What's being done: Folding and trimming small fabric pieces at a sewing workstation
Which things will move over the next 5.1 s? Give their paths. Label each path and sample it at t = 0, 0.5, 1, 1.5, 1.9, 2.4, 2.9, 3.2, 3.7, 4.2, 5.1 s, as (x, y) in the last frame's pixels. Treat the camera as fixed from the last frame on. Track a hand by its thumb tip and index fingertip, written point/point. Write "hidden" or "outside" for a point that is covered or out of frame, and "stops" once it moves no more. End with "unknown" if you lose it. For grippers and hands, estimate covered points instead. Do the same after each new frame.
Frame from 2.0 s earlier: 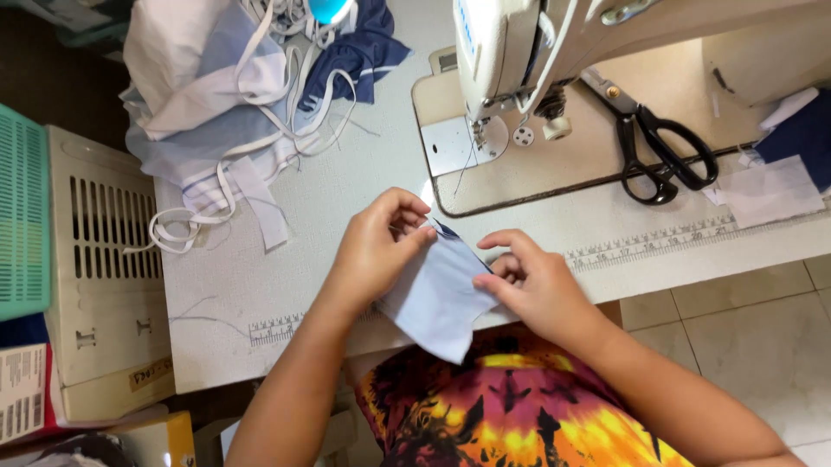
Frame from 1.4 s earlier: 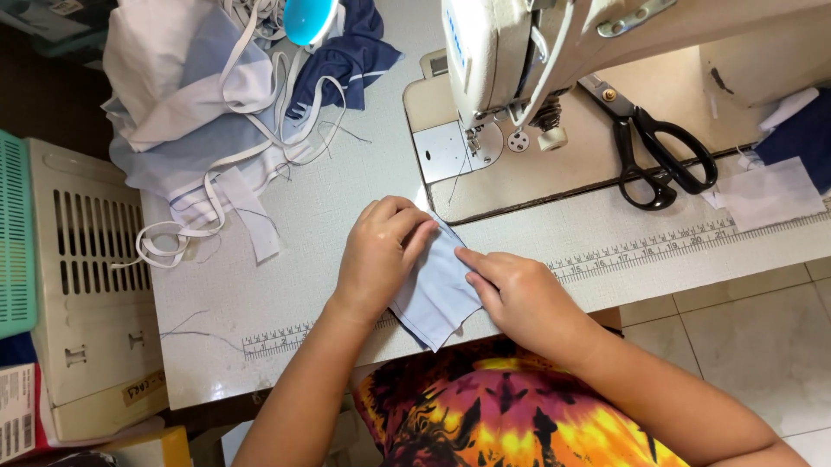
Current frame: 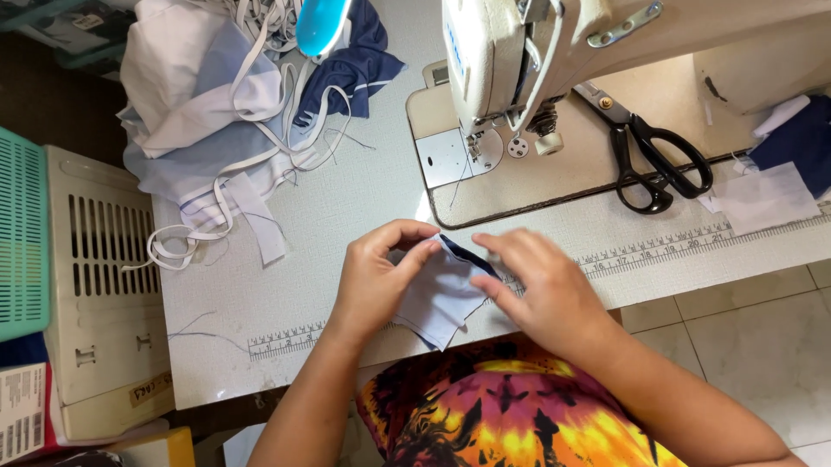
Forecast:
light blue and navy layered fabric piece: (441, 289) (470, 283) (482, 287) (488, 272) (478, 278) (472, 270) (475, 264) (473, 267) (478, 285) stops
left hand: (438, 244)/(437, 234) (462, 269)/(458, 252) (471, 271)/(470, 265) (478, 276)/(485, 271) (475, 283)/(473, 263) (469, 276)/(464, 255) (469, 276)/(464, 265) (475, 287)/(470, 265) (484, 294)/(480, 274) (478, 289)/(475, 276) (478, 282)/(470, 255)
right hand: (476, 280)/(474, 237) (479, 263)/(482, 262) (494, 257)/(492, 256) (499, 260)/(499, 254) (489, 268)/(492, 264) (481, 277)/(488, 269) (485, 284)/(480, 275) (485, 281)/(476, 276) (489, 281)/(491, 277) (493, 284)/(488, 282) (495, 284)/(496, 279)

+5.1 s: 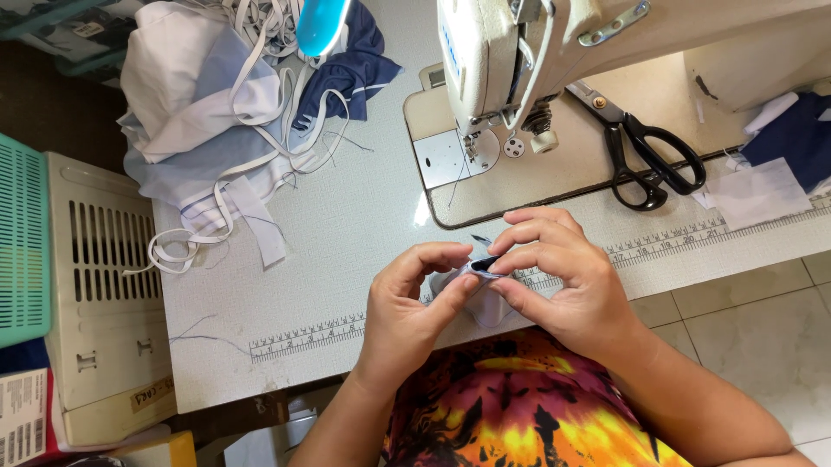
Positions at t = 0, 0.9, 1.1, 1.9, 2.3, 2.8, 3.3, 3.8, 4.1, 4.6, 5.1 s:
light blue and navy layered fabric piece: (478, 283) (472, 280) (461, 278) (388, 332) (428, 322) (448, 279) (464, 295) (472, 298) (465, 307) (477, 312) (474, 288)
black tailor's scissors: (630, 140) (626, 139) (649, 175) (547, 214) (509, 189) stops
left hand: (475, 278)/(467, 251) (460, 281)/(455, 271) (446, 283)/(444, 275) (377, 316)/(392, 309) (418, 293)/(434, 293) (449, 281)/(451, 246) (452, 284)/(449, 275) (459, 288)/(461, 284) (449, 283)/(456, 287) (466, 288)/(460, 287) (454, 278)/(444, 283)
right hand: (492, 280)/(493, 274) (627, 187)/(660, 153) (683, 228)/(694, 204) (599, 257)/(592, 219) (555, 228)/(550, 185) (476, 272)/(466, 266) (475, 275)/(472, 267) (481, 279)/(480, 268) (478, 276)/(479, 273) (476, 274)/(478, 273) (461, 306)/(469, 268)

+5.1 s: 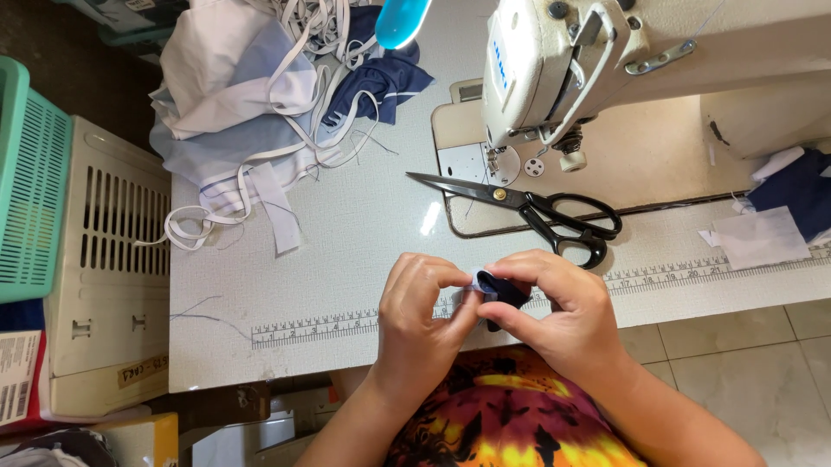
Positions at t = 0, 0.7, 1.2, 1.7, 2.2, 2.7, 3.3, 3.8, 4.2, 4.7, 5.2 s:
light blue and navy layered fabric piece: (493, 293) (489, 288) (487, 290) (495, 288) (500, 297) (506, 280) (492, 304) (497, 310) (500, 314) (498, 315) (493, 291)
left hand: (474, 282)/(466, 285) (482, 296)/(483, 284) (481, 297)/(481, 291) (496, 304)/(483, 288) (488, 292)/(493, 284) (488, 308)/(500, 282) (495, 302)/(493, 283) (500, 307)/(487, 298) (500, 309)/(497, 291) (502, 309)/(502, 295) (494, 297)/(491, 292)
right hand: (478, 310)/(490, 274) (492, 295)/(495, 286) (494, 294)/(496, 288) (505, 288)/(509, 288) (503, 293)/(510, 291) (513, 287)/(514, 279) (509, 300)/(502, 290) (512, 302)/(505, 295) (511, 297)/(508, 297) (512, 301)/(510, 298) (500, 312)/(507, 292)

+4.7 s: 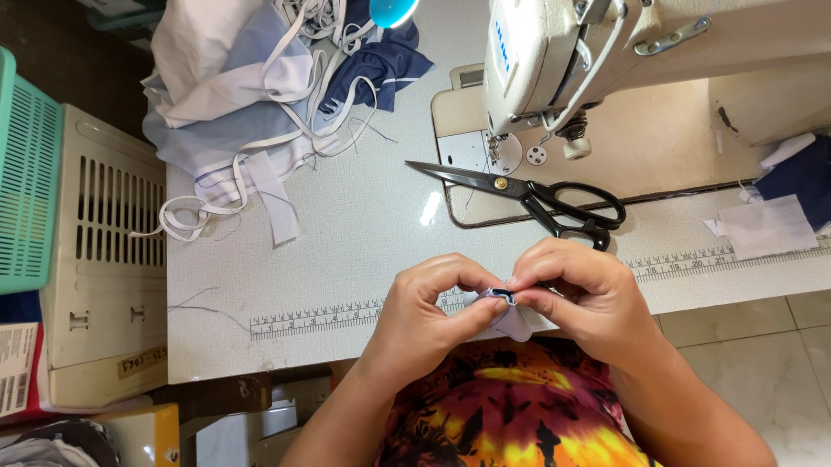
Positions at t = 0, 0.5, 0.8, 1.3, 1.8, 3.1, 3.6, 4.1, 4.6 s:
light blue and navy layered fabric piece: (500, 309) (494, 284) (497, 284) (494, 284) (490, 286) (502, 298) (499, 298) (496, 295) (486, 315)
left hand: (503, 302)/(504, 288) (495, 290)/(492, 285) (504, 300)/(497, 292) (491, 293)/(496, 287) (495, 296)/(493, 287) (500, 295)/(498, 292) (497, 294)/(495, 289) (491, 291)/(490, 288) (476, 300)/(475, 297)
right hand: (514, 294)/(512, 291) (501, 306)/(509, 285) (518, 292)/(514, 287) (502, 307)/(506, 284) (503, 310)/(512, 300) (516, 292)/(515, 289) (511, 291)/(513, 288) (507, 291)/(502, 286) (502, 319)/(500, 293)

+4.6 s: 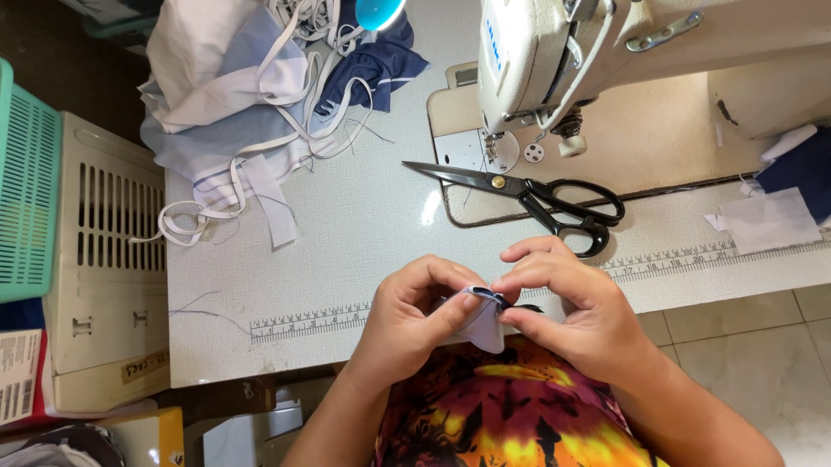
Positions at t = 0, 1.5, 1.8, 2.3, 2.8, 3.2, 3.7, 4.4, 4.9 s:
light blue and navy layered fabric piece: (486, 313) (487, 320) (486, 314) (480, 308) (470, 306) (481, 316) (487, 317) (497, 327) (495, 325)
left hand: (476, 298)/(474, 295) (468, 322)/(475, 324) (469, 316)/(472, 313) (462, 300)/(471, 296) (458, 310)/(466, 304) (461, 311)/(471, 304) (463, 310)/(471, 309) (483, 314)/(487, 307) (489, 313)/(481, 282)
right hand: (503, 316)/(500, 290) (505, 320)/(500, 321) (506, 318)/(505, 315) (503, 305)/(502, 306) (494, 305)/(494, 300) (497, 320)/(501, 306) (504, 327)/(497, 322) (503, 321)/(499, 302) (503, 318)/(509, 317)

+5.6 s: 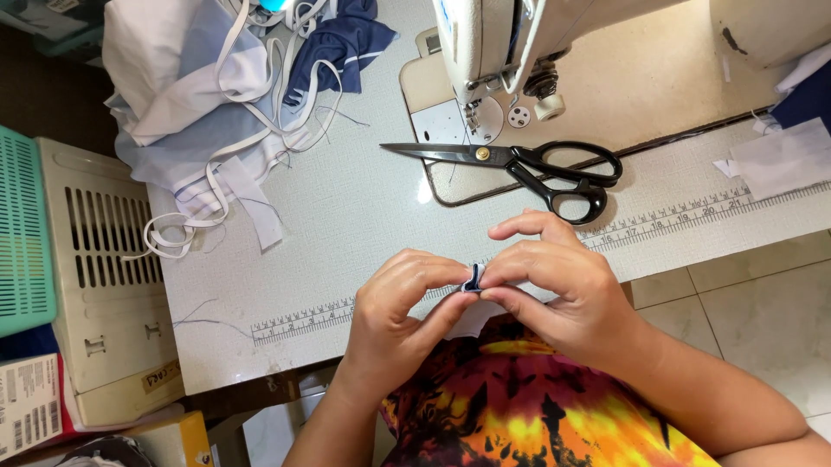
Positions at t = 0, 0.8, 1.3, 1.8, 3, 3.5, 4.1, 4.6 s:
light blue and navy layered fabric piece: (476, 298) (467, 295) (465, 302) (467, 295) (474, 297) (462, 283) (458, 273) (456, 267)
left hand: (475, 295)/(470, 278) (482, 319)/(471, 243) (470, 298)/(465, 283) (481, 304)/(473, 280) (467, 290)/(466, 284) (426, 284)/(435, 266) (419, 282)/(431, 264) (421, 280)/(428, 260)
right hand: (484, 293)/(489, 291) (491, 302)/(498, 305) (492, 287)/(497, 286) (496, 294)/(491, 279) (490, 290)/(488, 274) (501, 272)/(502, 264) (500, 269)/(517, 267) (500, 263)/(508, 259)

